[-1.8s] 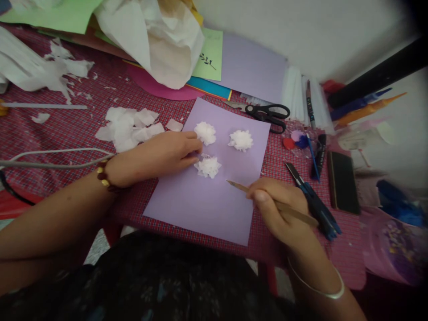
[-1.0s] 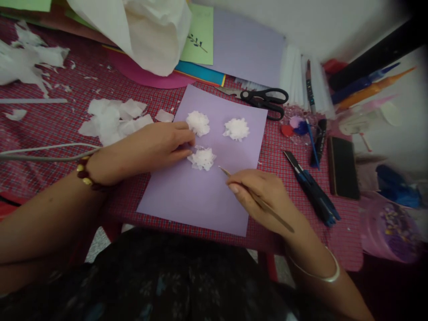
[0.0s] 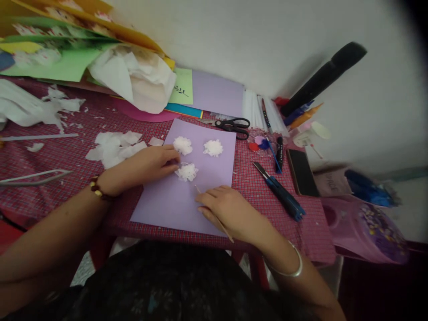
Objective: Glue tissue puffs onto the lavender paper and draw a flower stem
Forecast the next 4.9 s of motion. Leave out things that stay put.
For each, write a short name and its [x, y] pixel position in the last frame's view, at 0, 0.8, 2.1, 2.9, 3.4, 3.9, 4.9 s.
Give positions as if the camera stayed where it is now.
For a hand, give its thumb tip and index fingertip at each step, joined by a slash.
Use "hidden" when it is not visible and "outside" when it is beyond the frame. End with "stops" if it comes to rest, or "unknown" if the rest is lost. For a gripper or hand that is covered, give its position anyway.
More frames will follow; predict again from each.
pointed wooden craft stick: [214, 215] [217, 205] [222, 215] [220, 208] [218, 210] stops
right hand: [199, 209]/[200, 209] [203, 200]/[199, 195] [203, 203]/[200, 200] [204, 199]/[201, 198] [203, 203]/[201, 201] stops

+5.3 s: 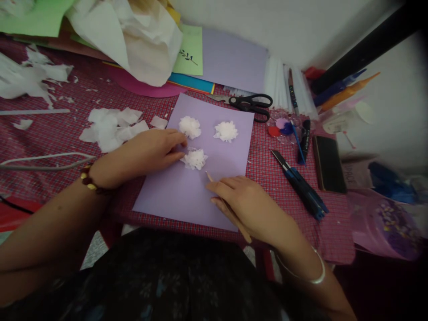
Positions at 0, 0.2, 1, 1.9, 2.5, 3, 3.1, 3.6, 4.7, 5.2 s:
pointed wooden craft stick: [228, 208] [227, 209] [224, 204] [226, 202] [226, 204] [223, 207] [223, 206] [225, 206] [217, 210] [215, 209]
right hand: [212, 199]/[210, 196] [211, 203]/[208, 198] [213, 203]/[211, 199] [211, 202]/[211, 197] [213, 201]/[210, 197] [213, 206]/[209, 199] [213, 206]/[209, 199] [213, 204]/[210, 199] [212, 216]/[209, 208] [214, 219]/[211, 213]

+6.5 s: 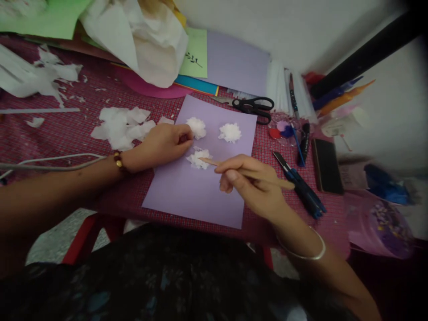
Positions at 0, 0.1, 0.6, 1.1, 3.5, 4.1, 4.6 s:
pointed wooden craft stick: [247, 173] [246, 160] [233, 168] [239, 163] [234, 159] [244, 155] [247, 160]
left hand: [190, 144]/[188, 145] [189, 143]/[187, 145] [188, 151]/[187, 154] [189, 152]/[191, 147] [169, 132]/[170, 135] [187, 159]/[194, 156] [200, 154]/[197, 153]
right hand: [226, 171]/[216, 173] [233, 159]/[222, 161] [234, 164]/[219, 168] [241, 158]/[228, 163] [231, 160]/[223, 158] [245, 149]/[235, 149] [249, 150]/[237, 155]

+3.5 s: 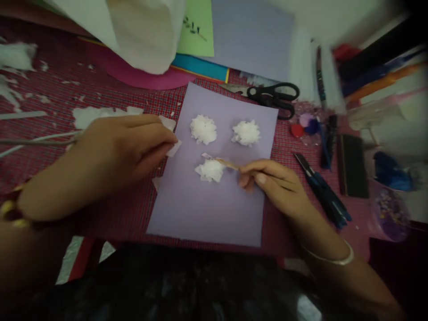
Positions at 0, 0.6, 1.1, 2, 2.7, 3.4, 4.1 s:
pointed wooden craft stick: [257, 176] [271, 170] [274, 176] [258, 184] [259, 187] [262, 190] [254, 187]
left hand: [173, 147]/[172, 146] [196, 174]/[203, 169] [210, 164]/[206, 161] [94, 198]/[102, 189] [119, 164]/[112, 168] [93, 167]/[86, 169] [77, 162]/[74, 163]
right hand: [254, 176]/[242, 173] [275, 167]/[256, 160] [280, 168]/[259, 168] [260, 182]/[243, 177] [256, 182]/[241, 179] [256, 187]/[242, 183] [253, 181]/[242, 183]

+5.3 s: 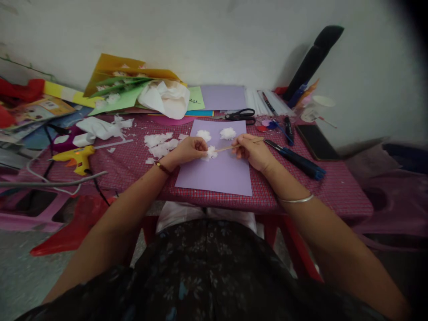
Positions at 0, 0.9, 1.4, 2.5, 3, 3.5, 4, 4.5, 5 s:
pointed wooden craft stick: [239, 145] [226, 161] [219, 177] [222, 177] [235, 164] [235, 165] [238, 165] stops
small white tissue piece: hidden hidden hidden hidden hidden hidden hidden [158, 127] [168, 125]
left hand: [207, 155]/[206, 152] [208, 154]/[207, 152] [207, 145]/[203, 152] [198, 135]/[196, 142] [146, 142]/[145, 147] [158, 142]/[160, 139] [155, 132]/[158, 130] [157, 126]/[161, 128] [166, 126]/[165, 129]
right hand: [236, 136]/[234, 145] [218, 161]/[215, 164] [215, 172]/[214, 172] [217, 175]/[213, 176] [229, 158]/[224, 163] stops

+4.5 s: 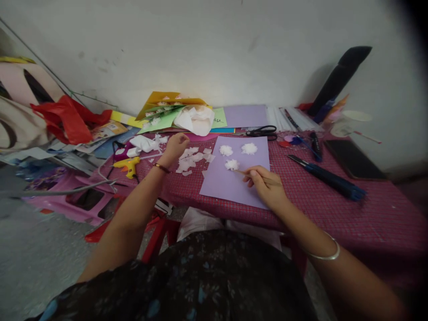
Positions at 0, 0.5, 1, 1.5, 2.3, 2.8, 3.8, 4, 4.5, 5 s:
pointed wooden craft stick: [257, 177] [259, 177] [262, 173] [257, 175] [253, 176] [256, 176] [241, 187] [239, 186] [242, 185] [245, 184]
small white tissue piece: [188, 143] [196, 141] [229, 149] [230, 159] [232, 164] [234, 168] hidden hidden hidden hidden
left hand: [187, 142]/[190, 143] [195, 142]/[193, 144] [225, 153]/[226, 150] [229, 159]/[228, 155] [230, 164]/[228, 163] [229, 169]/[231, 169] [230, 166]/[231, 168] stops
right hand: [251, 172]/[244, 177] [252, 172]/[245, 177] [256, 167]/[250, 173] [250, 170]/[245, 176] [247, 172]/[243, 177] [250, 172]/[245, 177] [233, 184]/[235, 184] [233, 183]/[233, 182] [236, 183]/[235, 184] [239, 182]/[236, 184]

